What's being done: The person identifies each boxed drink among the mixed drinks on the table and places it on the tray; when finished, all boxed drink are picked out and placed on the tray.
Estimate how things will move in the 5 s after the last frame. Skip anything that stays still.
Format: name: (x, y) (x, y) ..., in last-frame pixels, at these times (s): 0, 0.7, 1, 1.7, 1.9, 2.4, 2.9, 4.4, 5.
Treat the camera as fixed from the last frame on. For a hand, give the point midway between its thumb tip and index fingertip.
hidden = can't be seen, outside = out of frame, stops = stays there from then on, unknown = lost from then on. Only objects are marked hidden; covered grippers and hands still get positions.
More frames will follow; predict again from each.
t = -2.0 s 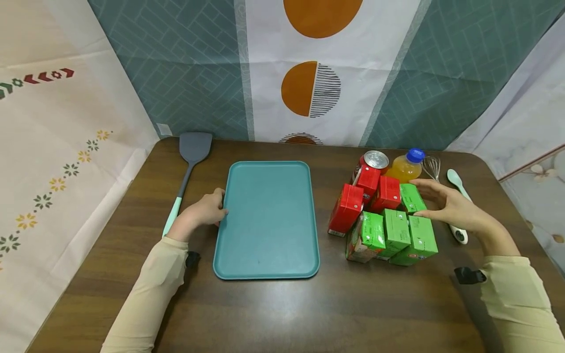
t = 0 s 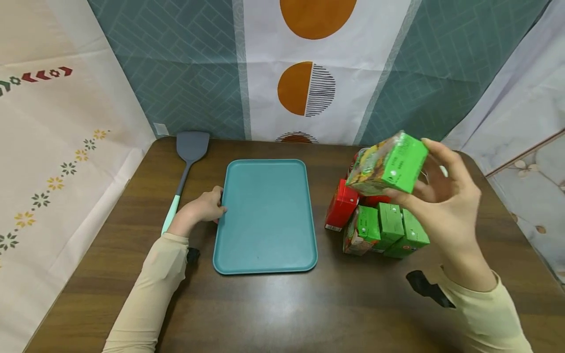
green-topped juice box with picture print: (388, 166) (274, 162) (254, 163) (237, 164) stops
green chrysanthemum tea box: (411, 236) (411, 236) (411, 236) (411, 236) (411, 236) (411, 236) (411, 236) (411, 232) (436, 228)
right hand: (402, 170) (277, 156) (255, 155) (235, 153) (236, 153) (232, 161) (302, 197) (409, 230) (444, 227)

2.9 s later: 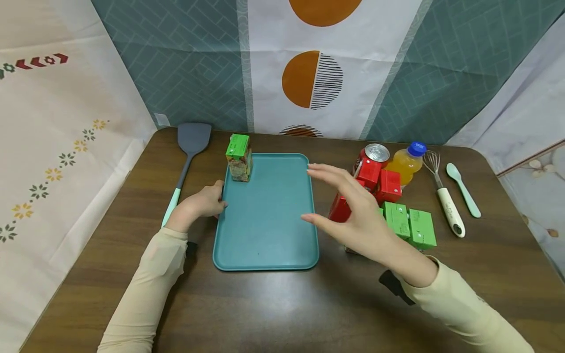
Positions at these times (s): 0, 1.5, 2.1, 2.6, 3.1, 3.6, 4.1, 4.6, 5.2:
green chrysanthemum tea box: (421, 230) (417, 234) (444, 232) (470, 226) (342, 203) (282, 173) (273, 166) (271, 162) (269, 158)
right hand: (305, 197) (415, 232) (453, 231) (491, 228) (348, 202) (280, 164) (268, 155) (266, 150) (264, 149)

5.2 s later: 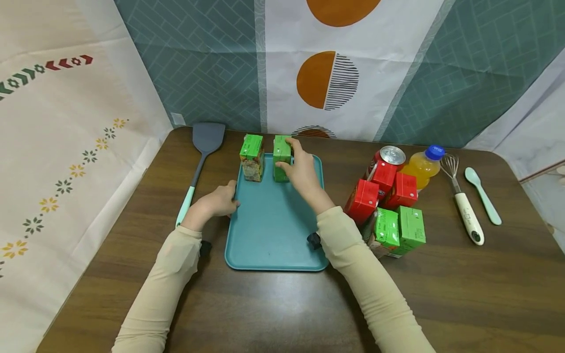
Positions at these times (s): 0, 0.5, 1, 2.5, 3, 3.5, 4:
green chrysanthemum tea box: (411, 229) (411, 229) (411, 229) (411, 229) (418, 240) (451, 237) (421, 217)
right hand: (278, 149) (278, 162) (326, 210) (406, 227) (422, 237) (463, 238) (436, 220)

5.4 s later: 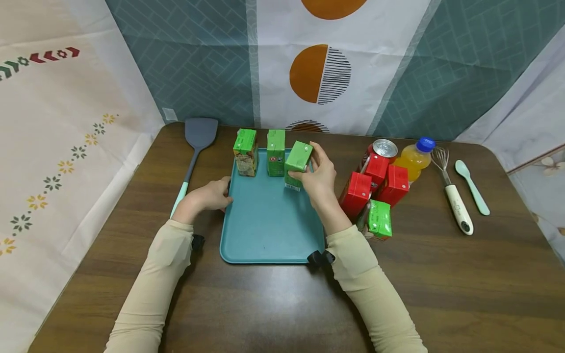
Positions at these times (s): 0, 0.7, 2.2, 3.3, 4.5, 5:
green chrysanthemum tea box: (298, 165) (306, 156) stops
green-topped juice box with red fruit print: (377, 221) (377, 221) (377, 221) (374, 224) (315, 206) (262, 199)
right hand: (298, 157) (310, 150) (364, 186) (372, 221) (313, 206) (258, 195)

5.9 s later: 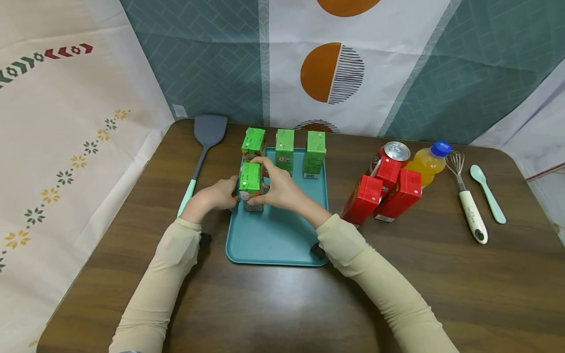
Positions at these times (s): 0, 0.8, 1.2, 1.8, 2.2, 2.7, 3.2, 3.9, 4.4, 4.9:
red drink box: (400, 195) (400, 195) (400, 195) (404, 197) (402, 197) (420, 215) (411, 232) (323, 204) (291, 186) (288, 181)
right hand: (246, 180) (290, 188) (359, 193) (407, 186) (400, 194) (419, 212) (410, 230) (317, 203) (286, 183) (285, 175)

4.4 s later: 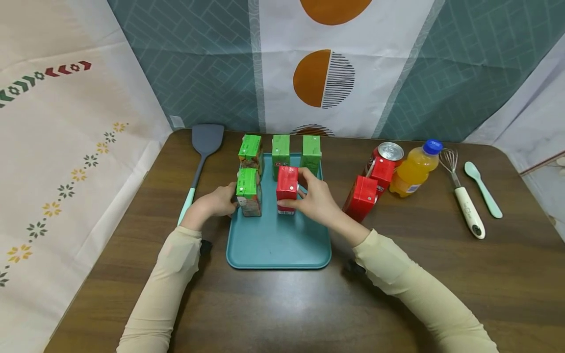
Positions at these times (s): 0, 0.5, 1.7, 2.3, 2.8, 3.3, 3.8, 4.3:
red drink box: (381, 173) (381, 173) (381, 173) (381, 173) (380, 174) (383, 178) (412, 190) (439, 176)
right hand: (282, 187) (281, 179) (351, 188) (385, 174) (382, 174) (387, 179) (427, 183) (468, 172)

